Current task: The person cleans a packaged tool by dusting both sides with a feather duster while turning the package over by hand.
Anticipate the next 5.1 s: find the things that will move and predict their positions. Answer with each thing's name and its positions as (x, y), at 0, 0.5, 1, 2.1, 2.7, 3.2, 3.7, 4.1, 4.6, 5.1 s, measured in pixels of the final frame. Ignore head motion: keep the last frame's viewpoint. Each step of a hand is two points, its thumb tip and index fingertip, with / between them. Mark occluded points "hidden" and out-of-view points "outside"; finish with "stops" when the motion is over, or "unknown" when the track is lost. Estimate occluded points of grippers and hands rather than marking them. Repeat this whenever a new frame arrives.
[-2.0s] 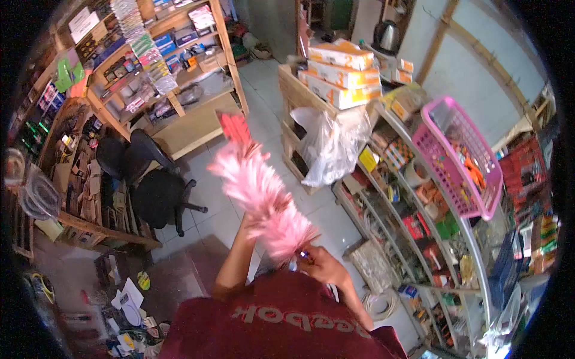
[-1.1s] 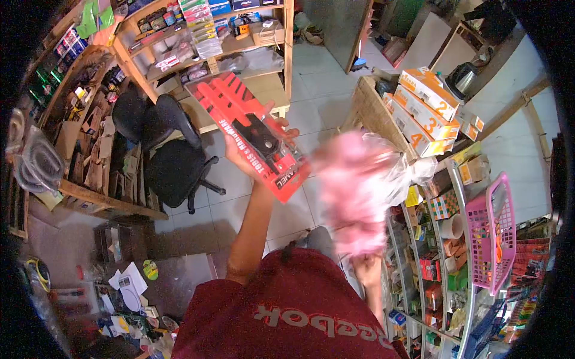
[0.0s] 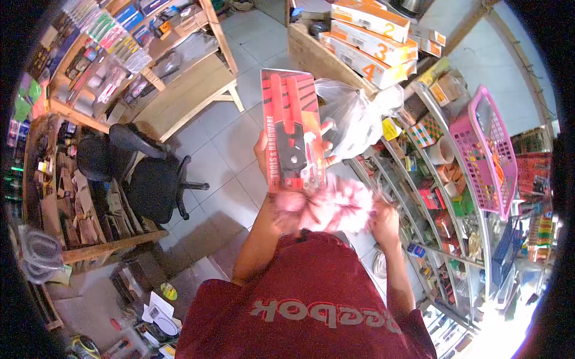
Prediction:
pink feather duster: (328, 206) (366, 191) (388, 258) (423, 321) (442, 308) (451, 310) (453, 290) (437, 287) (444, 289) (448, 287)
tile nippers in red blister package: (293, 135) (342, 193) (389, 307) (418, 358) (451, 341) (457, 324) (445, 318) (438, 311) (443, 308) (442, 317)
left hand: (262, 129)/(310, 118) (312, 204)/(344, 181) (390, 323)/(390, 282) outside/(420, 345) (450, 347)/(456, 328) (442, 339)/(458, 327) (437, 321)/(446, 313) (428, 319)/(438, 307) (433, 317)/(442, 305) (430, 327)/(442, 314)
right hand: (371, 214)/(370, 208) (396, 237)/(395, 234) (418, 283)/(415, 279) (434, 334)/(432, 331) (450, 320)/(448, 316) (463, 310)/(464, 306) (460, 302)/(462, 298) (448, 297)/(449, 294) (462, 294)/(463, 289) (466, 290)/(468, 283)

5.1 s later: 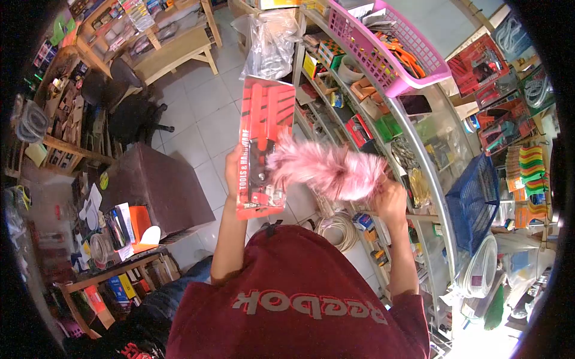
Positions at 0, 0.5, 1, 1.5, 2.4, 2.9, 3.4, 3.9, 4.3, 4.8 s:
pink feather duster: (332, 171) (337, 179) (350, 143) (331, 161) (310, 170) (307, 163) (307, 161) (322, 144) (251, 169) (239, 103)
tile nippers in red blister package: (265, 147) (276, 153) (273, 159) (253, 158) (266, 149) (283, 160) (297, 182) (276, 179) (215, 168) (183, 142)
left hand: (232, 145)/(260, 134) (246, 148)/(268, 144) (244, 147)/(265, 142) (223, 147)/(242, 141) (236, 145)/(258, 143) (252, 153)/(275, 152) (273, 163)/(293, 165) (250, 167)/(269, 163) (191, 167)/(204, 156) (160, 151)/(174, 132)
right hand: (377, 192)/(376, 178) (383, 201)/(381, 183) (356, 208)/(358, 190) (355, 207)/(356, 195) (334, 212)/(335, 210) (342, 205)/(343, 199) (352, 195)/(352, 189) (337, 186)/(339, 184) (288, 206)/(289, 202) (244, 170)/(246, 162)

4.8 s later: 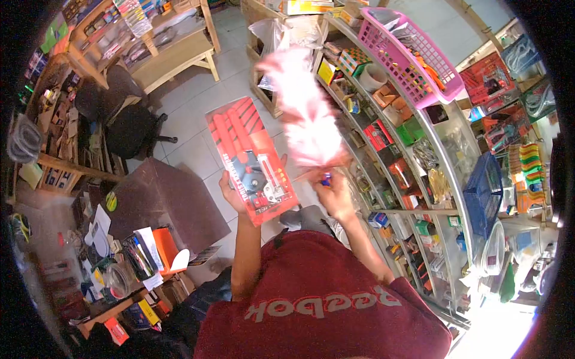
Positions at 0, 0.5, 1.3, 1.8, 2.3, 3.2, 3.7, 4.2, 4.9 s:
pink feather duster: (305, 117) (276, 161) (364, 159) (387, 145) (382, 165) (366, 150) (326, 113) (310, 61) (295, 51)
tile nippers in red blister package: (252, 160) (220, 148) (309, 86) (377, 68) (359, 83) (307, 152) (273, 118) (266, 77) (285, 31)
left hand: (220, 171)/(239, 148) (202, 160)/(216, 135) (277, 92)/(299, 56) (358, 69)/(367, 56) (348, 88)/(355, 77) (295, 158)/(301, 159) (261, 118)/(273, 116) (244, 75)/(262, 71) (281, 38)/(302, 38)
right hand: (317, 187)/(317, 178) (315, 221)/(315, 202) (384, 207)/(386, 202) (405, 189)/(407, 181) (417, 179)/(409, 174) (397, 147)/(388, 140) (358, 127)/(356, 121) (332, 96)/(331, 92) (329, 95)/(330, 82)

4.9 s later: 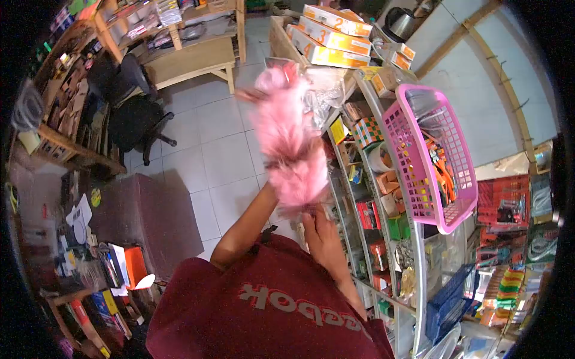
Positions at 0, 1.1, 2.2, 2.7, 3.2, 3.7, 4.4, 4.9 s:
pink feather duster: (289, 145) (311, 196) (315, 176) (272, 197) (261, 208) (271, 193) (321, 198) (364, 183)
tile nippers in red blister package: (286, 112) (304, 140) (275, 177) (255, 165) (252, 154) (255, 144) (294, 152) (302, 180)
left hand: (275, 127)/(306, 124) (302, 164)/(328, 162) (251, 185)/(271, 183) (237, 170)/(264, 170) (233, 160)/(271, 157) (240, 147)/(273, 148) (273, 143)/(301, 157) (288, 168)/(314, 177)
right hand: (308, 220)/(317, 199) (330, 255)/(332, 245) (321, 227)/(328, 224) (283, 223)/(292, 224) (266, 228)/(277, 227) (277, 211)/(286, 211) (322, 234)/(331, 231) (392, 227)/(401, 220)

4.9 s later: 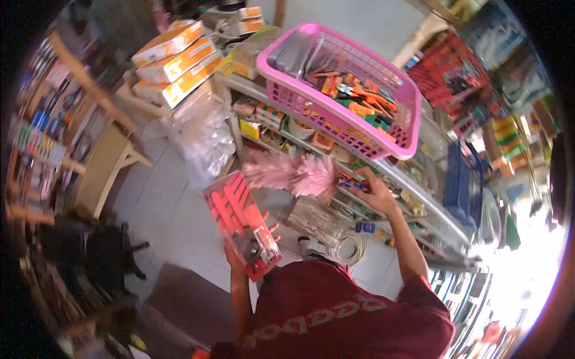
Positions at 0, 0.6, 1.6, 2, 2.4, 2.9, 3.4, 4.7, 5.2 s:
pink feather duster: (298, 174) (324, 175) (345, 185) (351, 193) (352, 208) (343, 205) (338, 178) (361, 229) (363, 234)
tile nippers in red blister package: (243, 226) (308, 248) (304, 224) (295, 231) (284, 266) (282, 286) (297, 282) (362, 231) (328, 246)
left hand: (221, 231)/(251, 210) (290, 272)/(303, 224) (277, 249)/(295, 221) (273, 258)/(283, 231) (274, 296)/(265, 261) (289, 306)/(274, 278) (301, 302)/(291, 272) (350, 236)/(360, 216) (315, 236)/(324, 219)
right hand: (355, 191)/(358, 176) (382, 178)/(376, 164) (406, 178)/(396, 166) (409, 178)/(395, 169) (408, 177)/(394, 170) (402, 178)/(390, 167) (403, 169)/(390, 164) (409, 185)/(396, 174) (405, 180)/(392, 173)

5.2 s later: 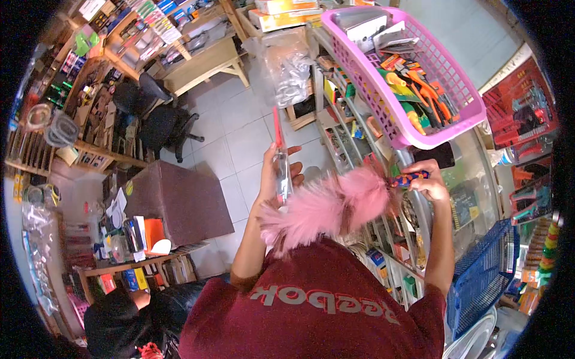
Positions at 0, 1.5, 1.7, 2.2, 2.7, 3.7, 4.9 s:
pink feather duster: (332, 205) (342, 131) (335, 201) (345, 119) (348, 121) (342, 135) (344, 118)
tile nippers in red blister package: (282, 171) (293, 177) (294, 170) (288, 182) (296, 199) (293, 203) (300, 206)
left hand: (271, 143)/(300, 150) (278, 157)/(306, 163) (283, 156)/(308, 160) (282, 179)/(292, 162) (284, 209)/(296, 173) (282, 220)/(294, 180) (283, 207)/(325, 196)
right hand: (413, 185)/(405, 172) (419, 164)/(413, 157) (418, 171)/(412, 166) (425, 160)/(418, 155) (423, 160)/(418, 153) (422, 165)/(417, 157) (425, 161)/(411, 152)

